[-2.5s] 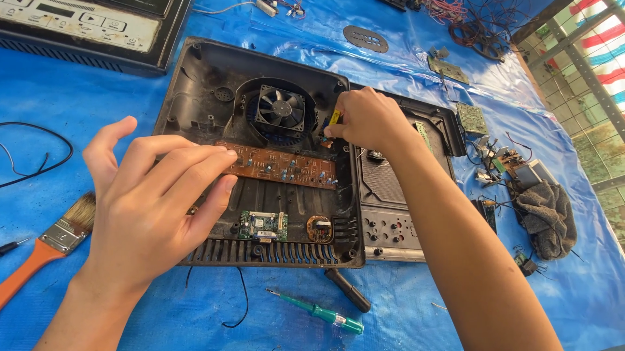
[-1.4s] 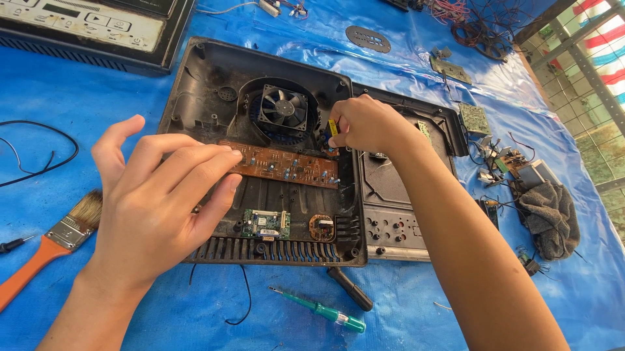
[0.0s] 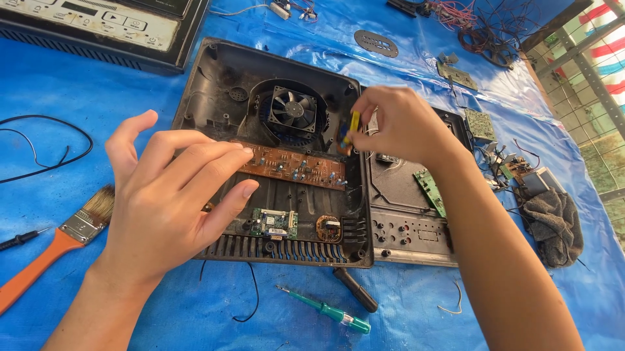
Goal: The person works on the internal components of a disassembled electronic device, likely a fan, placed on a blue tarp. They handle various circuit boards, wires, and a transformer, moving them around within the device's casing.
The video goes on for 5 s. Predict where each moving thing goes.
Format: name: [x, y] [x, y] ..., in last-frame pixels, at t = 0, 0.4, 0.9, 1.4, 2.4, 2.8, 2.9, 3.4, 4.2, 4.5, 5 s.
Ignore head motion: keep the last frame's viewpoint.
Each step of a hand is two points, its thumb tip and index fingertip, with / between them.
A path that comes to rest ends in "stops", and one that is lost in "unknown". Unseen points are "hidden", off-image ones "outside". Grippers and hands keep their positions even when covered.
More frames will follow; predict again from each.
small board with yellow block and blue transformer: [350, 131] [350, 200] [342, 202] [347, 198] [343, 196] [359, 189] [361, 189] [352, 195] [332, 201] [333, 200] [344, 191]
round brown circuit board with white strip: [329, 228] [329, 228] [329, 228] [329, 228] [329, 228] [329, 228] [329, 228] [312, 213] [275, 181] stops
left hand: [256, 179]/[247, 156] [262, 179]/[253, 157] [256, 173]/[251, 155] [252, 172]/[249, 154] [257, 176]/[253, 161] [310, 222]/[308, 225] [320, 223]/[314, 217] [311, 208]/[306, 206] [274, 186]/[256, 176] [276, 191]/[266, 176] [266, 195]/[263, 178]
right hand: [352, 139]/[356, 118] [361, 210]/[349, 184] [358, 206]/[335, 185] [357, 207]/[348, 180] [349, 204]/[344, 176] [368, 196]/[366, 176] [370, 197]/[368, 177] [358, 204]/[355, 180] [337, 208]/[335, 187] [348, 206]/[340, 178] [360, 185]/[342, 173]

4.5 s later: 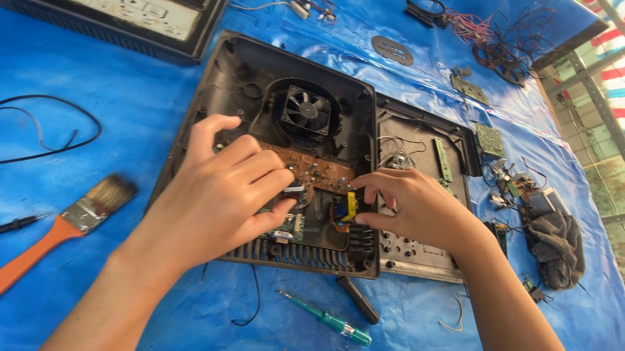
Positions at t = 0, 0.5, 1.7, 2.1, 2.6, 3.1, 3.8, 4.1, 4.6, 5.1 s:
small board with yellow block and blue transformer: [345, 210] [356, 202] stops
round brown circuit board with white strip: [298, 193] [293, 190] [327, 229] [327, 235] [335, 235] [339, 238] [340, 236] [336, 236] [324, 224] [333, 231]
left hand: [291, 199]/[282, 183] [278, 201]/[278, 183] [323, 238]/[315, 225] [322, 239]/[310, 227] [330, 240]/[314, 228] [336, 244]/[318, 233] [337, 242]/[317, 232] [337, 236]/[317, 235] [318, 219]/[300, 218] [331, 231]/[315, 225]
right hand: [360, 217]/[352, 188] [375, 198]/[356, 183] [432, 215]/[423, 204] [480, 257]/[468, 251] [478, 261]/[464, 256] [480, 261]/[464, 257] stops

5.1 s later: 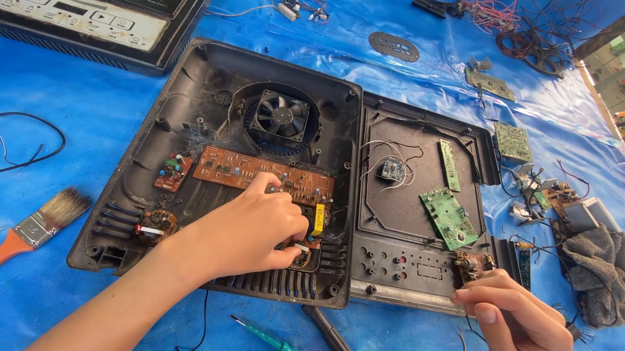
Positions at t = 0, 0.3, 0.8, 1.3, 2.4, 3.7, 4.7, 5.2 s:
left hand: [301, 251]/[283, 245] [301, 252]/[287, 244] [304, 254]/[287, 245] [302, 256]/[288, 246] [303, 249]/[289, 247] [308, 250]/[284, 254] [199, 162]/[226, 148] [247, 193]/[262, 143]
right hand: [481, 299]/[460, 294] [478, 298]/[458, 295] [470, 301]/[450, 296] [346, 257]/[343, 216] [312, 232]/[314, 201] [312, 228]/[313, 199] [316, 227]/[319, 186] [318, 230]/[317, 199]

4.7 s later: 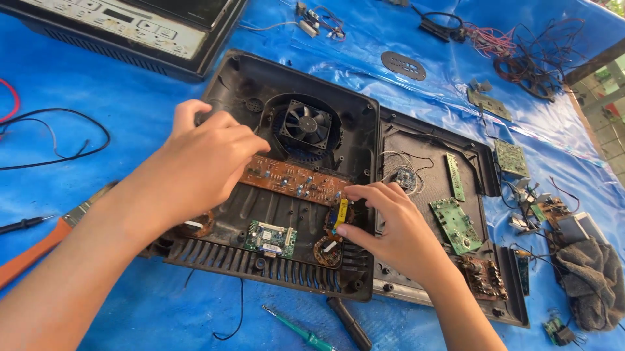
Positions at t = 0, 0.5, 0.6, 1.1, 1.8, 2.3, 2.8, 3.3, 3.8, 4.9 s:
left hand: [236, 164]/[260, 152] [272, 195]/[288, 149] [272, 193]/[289, 148] [272, 191]/[291, 143] [276, 200]/[285, 155] [313, 256]/[314, 239] [317, 260]/[318, 241] [317, 260]/[317, 243] [323, 241]/[322, 228] [338, 228]/[344, 202]
right hand: [341, 228]/[343, 190] [340, 231]/[339, 203] [341, 232]/[339, 204] [341, 231]/[338, 202] [348, 232]/[344, 196] [341, 231]/[342, 204] [346, 231]/[343, 204] [347, 235]/[344, 205] [410, 215]/[402, 200] [465, 242]/[448, 236]

